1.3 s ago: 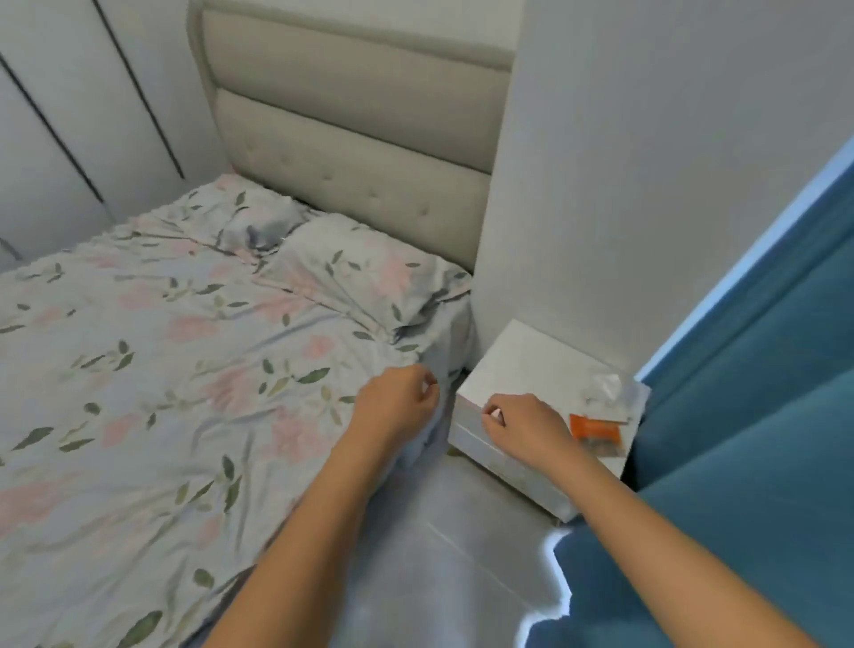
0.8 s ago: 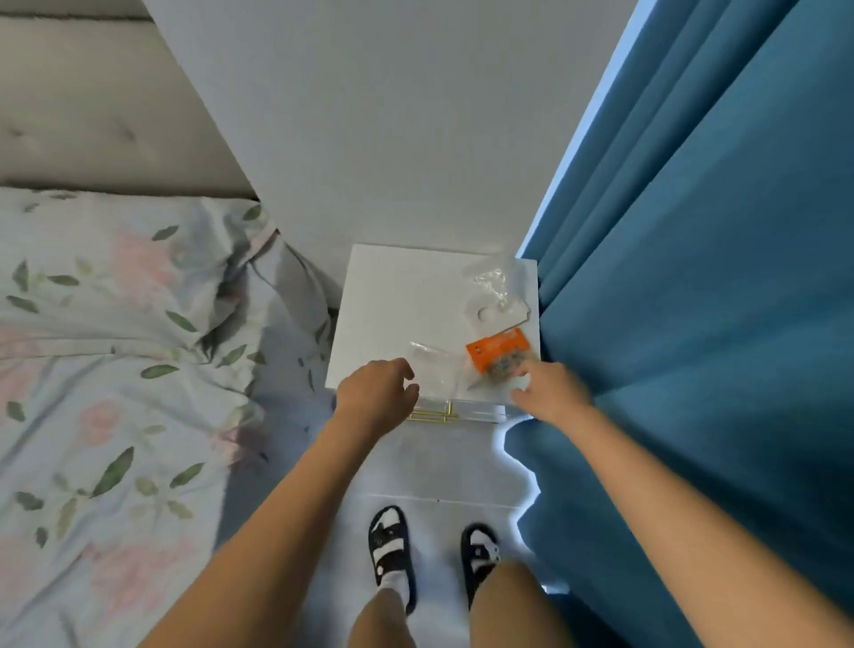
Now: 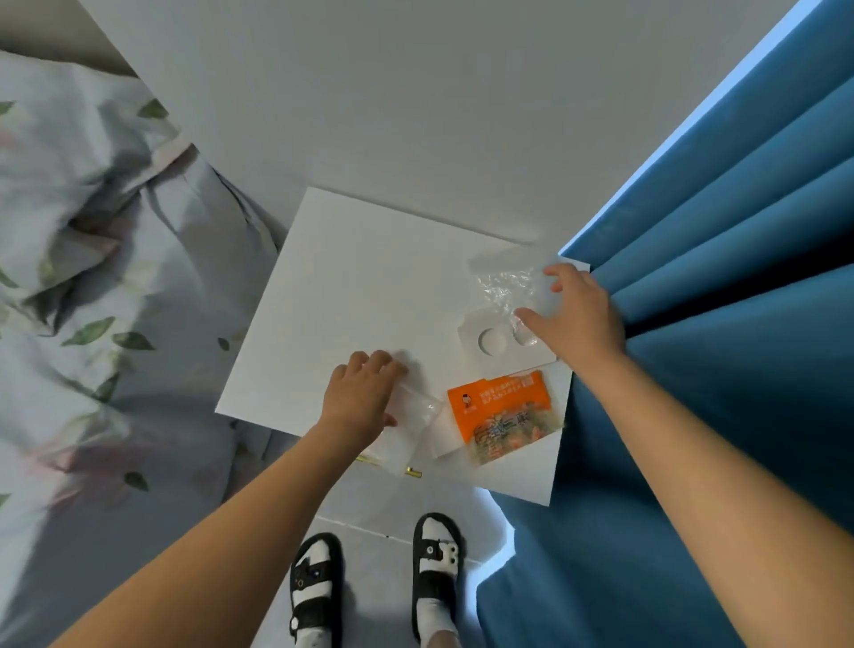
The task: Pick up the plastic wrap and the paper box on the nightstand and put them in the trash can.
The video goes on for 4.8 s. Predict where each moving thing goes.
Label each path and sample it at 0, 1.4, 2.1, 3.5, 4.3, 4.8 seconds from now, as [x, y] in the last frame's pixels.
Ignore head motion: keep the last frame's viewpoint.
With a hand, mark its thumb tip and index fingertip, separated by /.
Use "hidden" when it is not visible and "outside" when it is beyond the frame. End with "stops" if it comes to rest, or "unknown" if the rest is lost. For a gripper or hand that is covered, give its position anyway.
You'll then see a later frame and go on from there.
flat clear plastic bag: [402, 426] [366, 323] [315, 362] outside outside outside
crinkled clear plastic wrap: [510, 283] [441, 273] [339, 368] outside outside outside
white cardboard insert with two holes: [506, 339] [506, 339] [499, 343] outside outside outside
left hand: [396, 412]/[405, 356] [366, 283]/[376, 303] [324, 341]/[286, 335] outside outside outside
right hand: [515, 306]/[545, 269] [427, 264]/[427, 262] [501, 342]/[553, 303] outside outside outside

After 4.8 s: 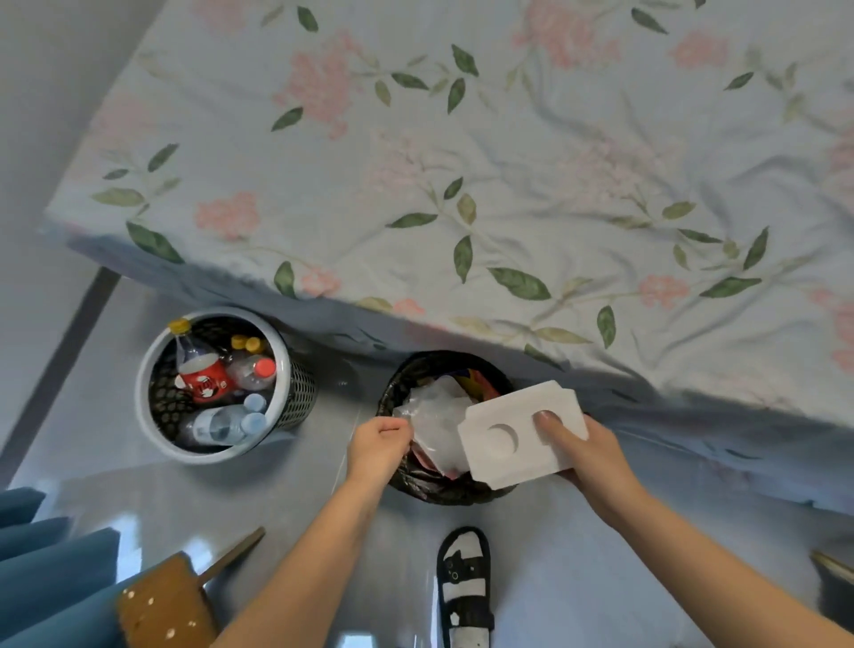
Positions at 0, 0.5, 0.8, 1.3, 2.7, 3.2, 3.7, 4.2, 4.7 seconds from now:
white cardboard insert with two holes: [523, 434] [456, 439] [456, 439] [456, 439] hidden hidden hidden hidden hidden
orange snack packet: outside outside outside outside outside outside outside [579, 469] [447, 429]
small white paper box: outside outside outside outside outside outside outside [439, 425] [375, 425]
left hand: [408, 430]/[416, 427] [409, 444]/[413, 456] [598, 486]/[582, 510] outside outside outside outside [449, 436]/[428, 418] [373, 430]/[363, 421]
right hand: [540, 418]/[536, 413] [490, 454]/[501, 446] [667, 528]/[656, 525] outside outside outside outside [624, 468]/[633, 481] [467, 422]/[474, 426]

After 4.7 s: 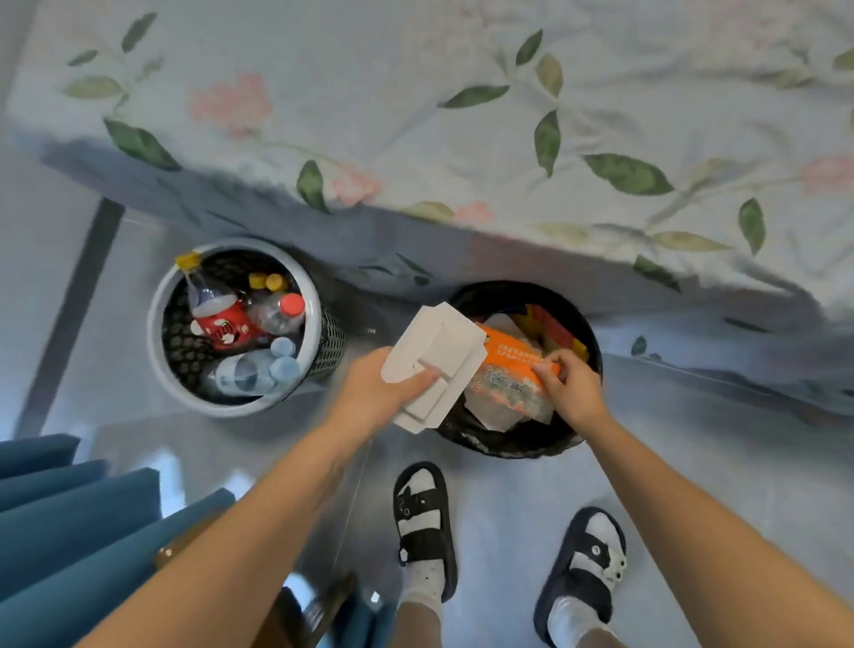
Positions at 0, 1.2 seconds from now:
orange snack packet: [510, 373] [478, 350]
small white paper box: [435, 366] [521, 376]
left hand: [432, 373]/[417, 362] [519, 371]/[491, 360]
right hand: [535, 364]/[543, 368] [615, 441]/[606, 415]

